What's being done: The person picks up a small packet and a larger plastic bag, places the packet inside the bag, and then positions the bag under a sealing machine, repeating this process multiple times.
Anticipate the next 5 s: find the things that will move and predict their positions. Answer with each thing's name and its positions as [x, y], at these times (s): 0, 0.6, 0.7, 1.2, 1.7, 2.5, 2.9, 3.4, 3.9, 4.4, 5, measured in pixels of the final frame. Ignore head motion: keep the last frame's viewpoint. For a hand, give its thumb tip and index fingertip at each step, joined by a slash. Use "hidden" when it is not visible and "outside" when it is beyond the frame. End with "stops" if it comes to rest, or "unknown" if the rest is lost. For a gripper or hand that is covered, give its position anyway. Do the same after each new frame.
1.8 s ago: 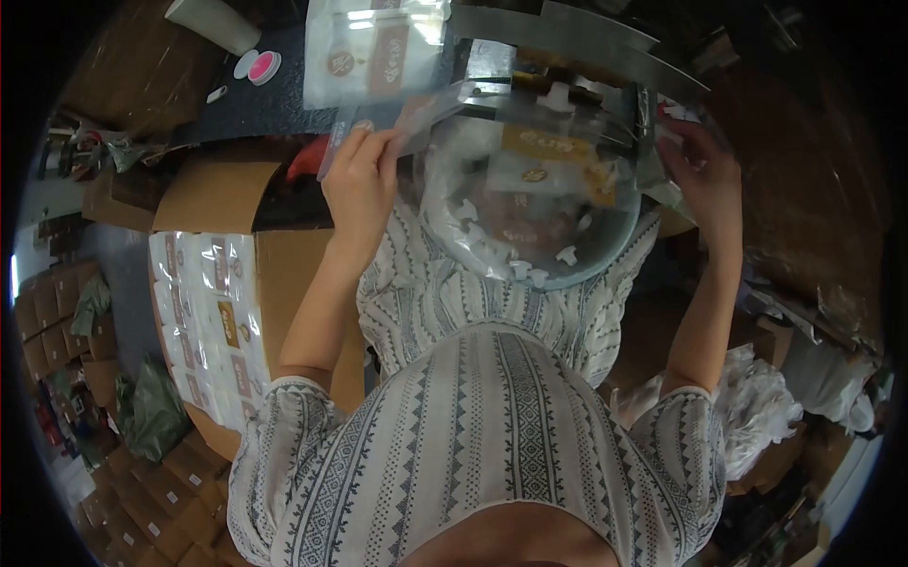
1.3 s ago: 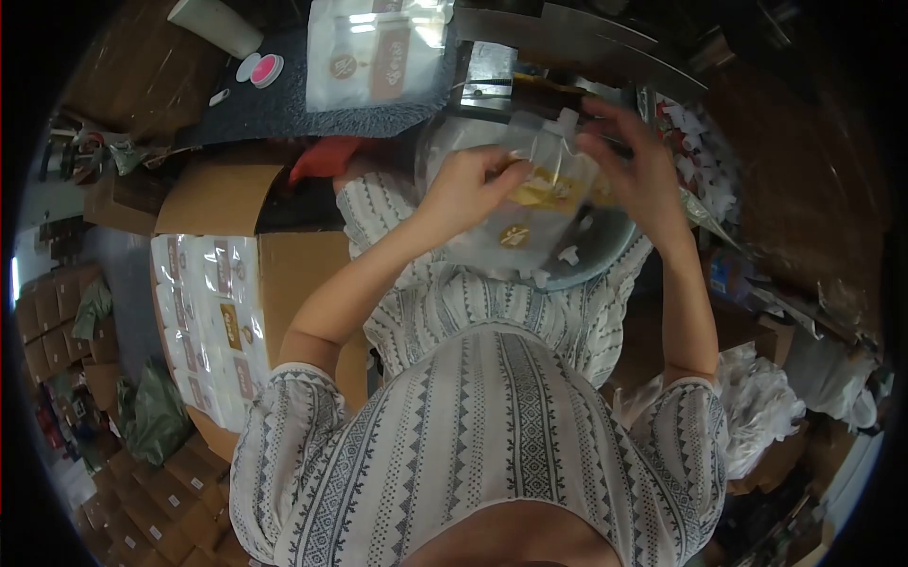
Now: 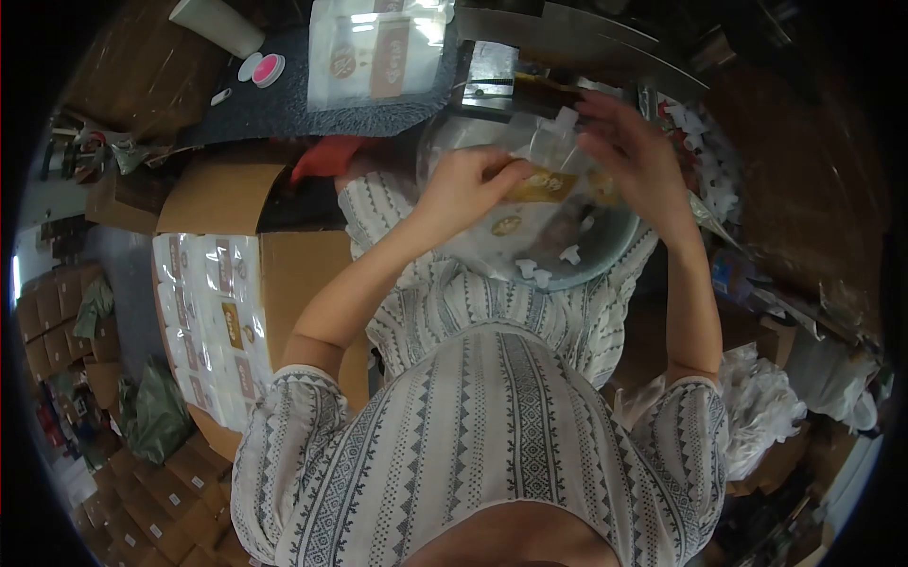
clear pouch with gold label: [522, 196] [546, 169] [546, 169] hidden hidden hidden hidden hidden hidden hidden hidden
clear pouch with gold label: [376, 60] [377, 63] [383, 97] [432, 138] [455, 142] [544, 179] [545, 167] hidden hidden hidden hidden
clear pouch with gold label: hidden hidden hidden [375, 54] [375, 54] [375, 54] [374, 107] [516, 177] [543, 170] [543, 170] hidden
clear pouch with gold label: hidden hidden hidden hidden hidden hidden hidden [377, 56] [377, 56] [382, 118] [538, 184]
left hand: [519, 175]/[514, 176] [438, 110]/[412, 78] [430, 126]/[411, 99] [428, 146]/[428, 143] [450, 156]/[448, 153] [535, 117]/[530, 130] [404, 126]/[394, 109] [498, 186]/[499, 180] [520, 103]/[514, 115] [395, 134]/[393, 126] [537, 156]/[530, 161]
right hand: [585, 136]/[582, 107] [672, 136]/[673, 120] [669, 135]/[672, 122] [667, 141]/[665, 115] [661, 150]/[659, 128] [681, 139]/[688, 120] [678, 149]/[682, 138] [551, 164]/[551, 135] [683, 148]/[689, 135] [687, 156]/[689, 141] [613, 132]/[617, 106]

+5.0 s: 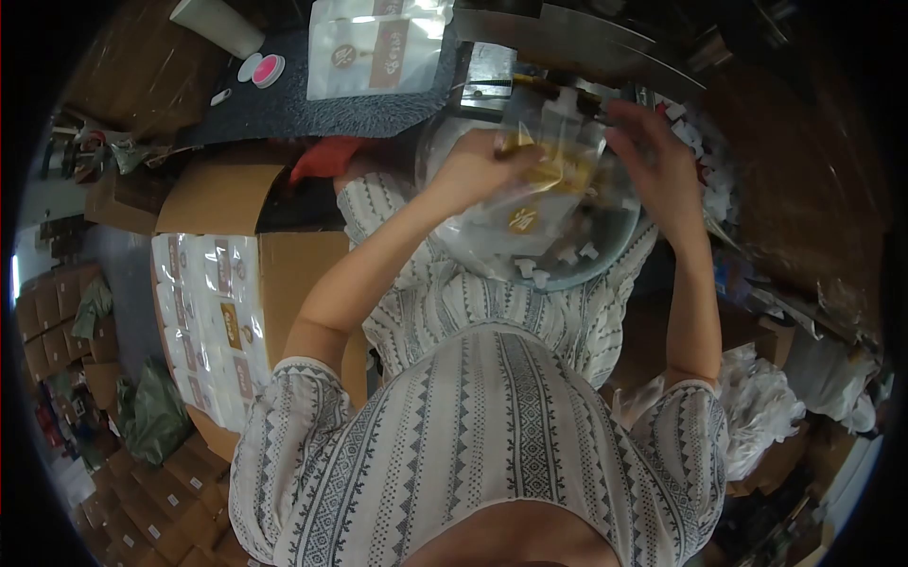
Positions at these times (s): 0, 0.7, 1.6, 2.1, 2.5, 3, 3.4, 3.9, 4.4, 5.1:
clear pouch with gold label: [536, 184] [543, 165] hidden hidden hidden hidden hidden hidden hidden hidden
clear pouch with gold label: [375, 54] [372, 100] [536, 185] [540, 156] [545, 163] hidden hidden hidden hidden hidden
clear pouch with gold label: hidden hidden [376, 55] [376, 55] [375, 57] [375, 100] [437, 156] [545, 169] [546, 168] hidden
clear pouch with gold label: hidden hidden hidden hidden hidden hidden [375, 83] [375, 83] [380, 112] [514, 183]
left hand: [535, 157]/[528, 161] [411, 129]/[396, 114] [541, 153]/[537, 151] [519, 99]/[522, 115] [424, 36]/[396, 4] [406, 142]/[400, 117] [437, 164]/[443, 152] [533, 124]/[530, 144] [417, 137]/[403, 110] [492, 178]/[492, 168]
right hand: [611, 133]/[615, 107] [683, 163]/[692, 144] [597, 137]/[603, 106] [677, 185]/[677, 166] [690, 175]/[697, 166] [695, 161]/[702, 156] [563, 159]/[563, 133] [644, 143]/[645, 121] [674, 159]/[676, 152] [586, 152]/[590, 125]

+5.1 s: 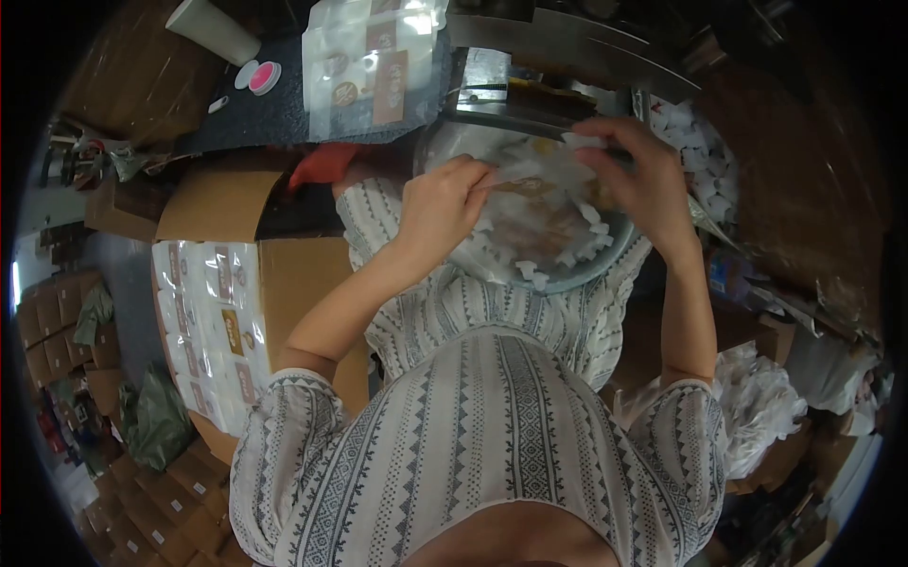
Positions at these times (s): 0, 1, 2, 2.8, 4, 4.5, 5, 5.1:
clear pouch with gold label: [511, 187] [544, 177] hidden hidden hidden hidden hidden hidden
clear pouch with gold label: [372, 91] [376, 92] [446, 153] [540, 176] [536, 179] hidden hidden hidden
clear pouch with gold label: hidden hidden [369, 62] [369, 62] [406, 133] [529, 185] [541, 176] [541, 176]
clear pouch with gold label: hidden hidden hidden hidden [356, 58] [356, 58] [360, 60] [378, 73]
white plastic spout: hidden hidden hidden [565, 94] [546, 147] hidden hidden hidden
white plastic spout: hidden hidden hidden hidden [612, 141] [561, 111] hidden hidden
left hand: [488, 183]/[488, 173] [419, 97]/[392, 79] [439, 168]/[438, 161] [533, 151]/[528, 162] [405, 156]/[409, 147] [527, 182]/[523, 184] [419, 83]/[386, 56] [417, 109]/[394, 72]
right hand: [582, 155]/[585, 128] [665, 151]/[663, 135] [664, 157]/[669, 149] [603, 144]/[615, 116] [618, 160]/[617, 138] [600, 133]/[604, 109] [663, 135]/[656, 114] [669, 135]/[668, 112]

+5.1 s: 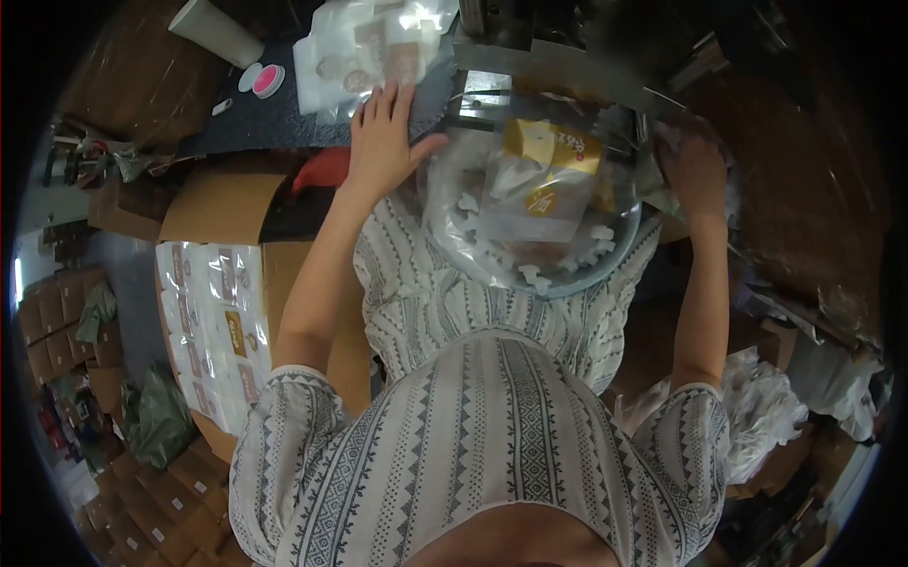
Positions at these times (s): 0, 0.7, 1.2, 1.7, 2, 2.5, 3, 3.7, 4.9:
clear pouch with gold label: [380, 78] [520, 196] [541, 175] [541, 175] [541, 175] hidden hidden hidden hidden
clear pouch with gold label: hidden [357, 61] [357, 61] [367, 93] [378, 138] [528, 198] [544, 181] hidden hidden
clear pouch with gold label: hidden hidden hidden hidden hidden [371, 88] [372, 95] [515, 195] hidden
white plastic spout: hidden hidden hidden hidden [666, 150] [566, 130] hidden hidden hidden
left hand: [420, 113]/[397, 76] [518, 192]/[519, 180] [459, 80]/[464, 96] [414, 96]/[382, 63] [387, 153]/[387, 136] [521, 183]/[518, 182] [432, 110]/[410, 89] [499, 196]/[495, 188] [509, 252]/[506, 229]
right hand: [672, 141]/[671, 118] [554, 165]/[565, 128] [693, 179]/[700, 170] [673, 168]/[679, 158] [657, 165]/[667, 149] [586, 148]/[588, 123] [669, 151]/[661, 132] [560, 164]/[552, 135] [533, 232]/[531, 219]

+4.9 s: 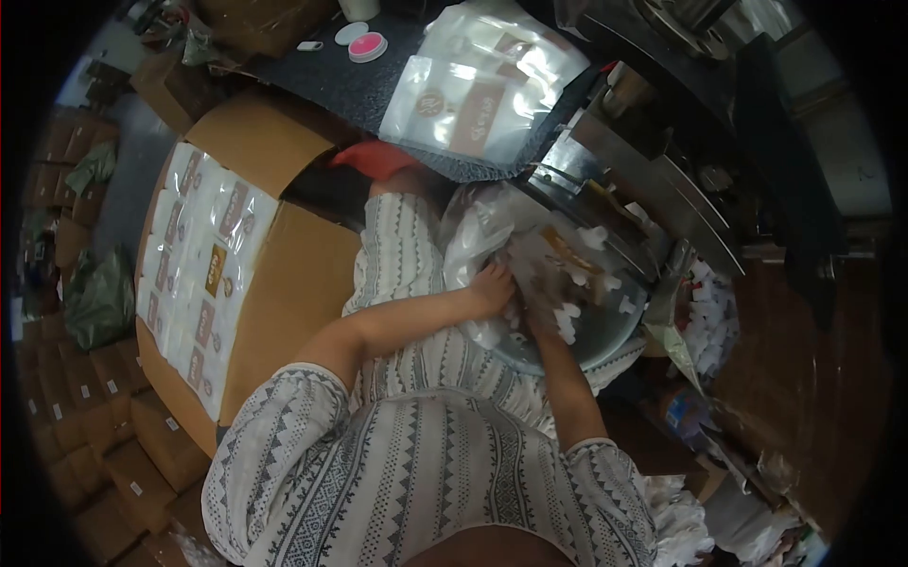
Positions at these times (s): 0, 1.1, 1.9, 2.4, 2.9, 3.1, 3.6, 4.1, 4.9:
clear pouch with gold label: [461, 113] [457, 141] [564, 285] [575, 279] [575, 279] hidden hidden hidden hidden
clear pouch with gold label: hidden hidden [473, 120] [473, 120] [486, 203] [557, 281] [580, 285] [580, 285] hidden
clear pouch with gold label: hidden hidden hidden hidden [478, 121] [478, 121] [478, 121] [478, 192] [575, 280]
left hand: [501, 312]/[508, 290] [458, 180]/[461, 165] [571, 259]/[571, 253] [529, 149]/[510, 101] [491, 218]/[493, 212] [537, 269]/[536, 262] [567, 188]/[558, 177] [476, 207]/[479, 199] [550, 168]/[542, 156]
right hand: [527, 299]/[530, 287] [706, 308]/[712, 289] [630, 265]/[643, 241] [684, 296]/[686, 282] [599, 265]/[608, 237] [602, 267]/[613, 240] [689, 275]/[693, 259] [617, 271]/[622, 243] [688, 277]/[693, 261]

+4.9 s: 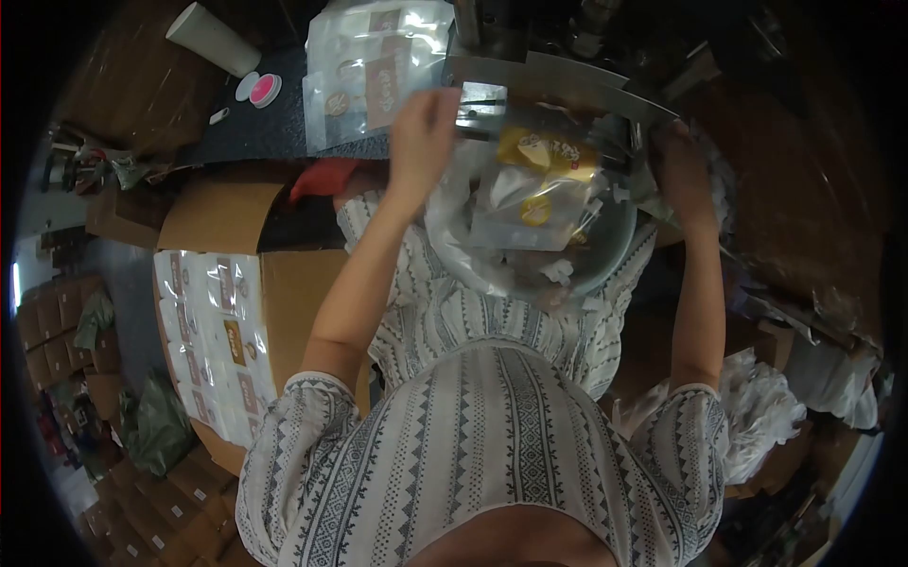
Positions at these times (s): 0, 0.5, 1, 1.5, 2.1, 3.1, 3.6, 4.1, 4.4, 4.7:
clear pouch with gold label: [369, 96] [409, 154] [529, 207] [532, 186] [532, 186] hidden hidden hidden hidden hidden
clear pouch with gold label: hidden [376, 70] [376, 70] [376, 70] [379, 82] [388, 136] [494, 189] [542, 193] stops
clear pouch with gold label: hidden hidden hidden hidden hidden hidden [379, 111] [379, 111] [380, 120] [407, 153]
white plastic spout: hidden [617, 154] [555, 124] hidden hidden hidden hidden hidden hidden hidden
left hand: [462, 104]/[454, 98] [404, 173]/[405, 167] [524, 184]/[522, 184] [485, 125]/[487, 142] [413, 47]/[384, 19] [391, 167]/[392, 156] [474, 209]/[474, 201] [528, 159]/[525, 169] [417, 146]/[405, 117] [401, 171]/[402, 166]
right hand: [656, 143]/[654, 125] [614, 164]/[627, 148] [585, 152]/[601, 135] [519, 259]/[524, 224] [503, 261]/[512, 221] [690, 170]/[694, 155] [555, 182]/[552, 158] [659, 162]/[660, 146] [654, 164]/[660, 154] [629, 159]/[630, 138]

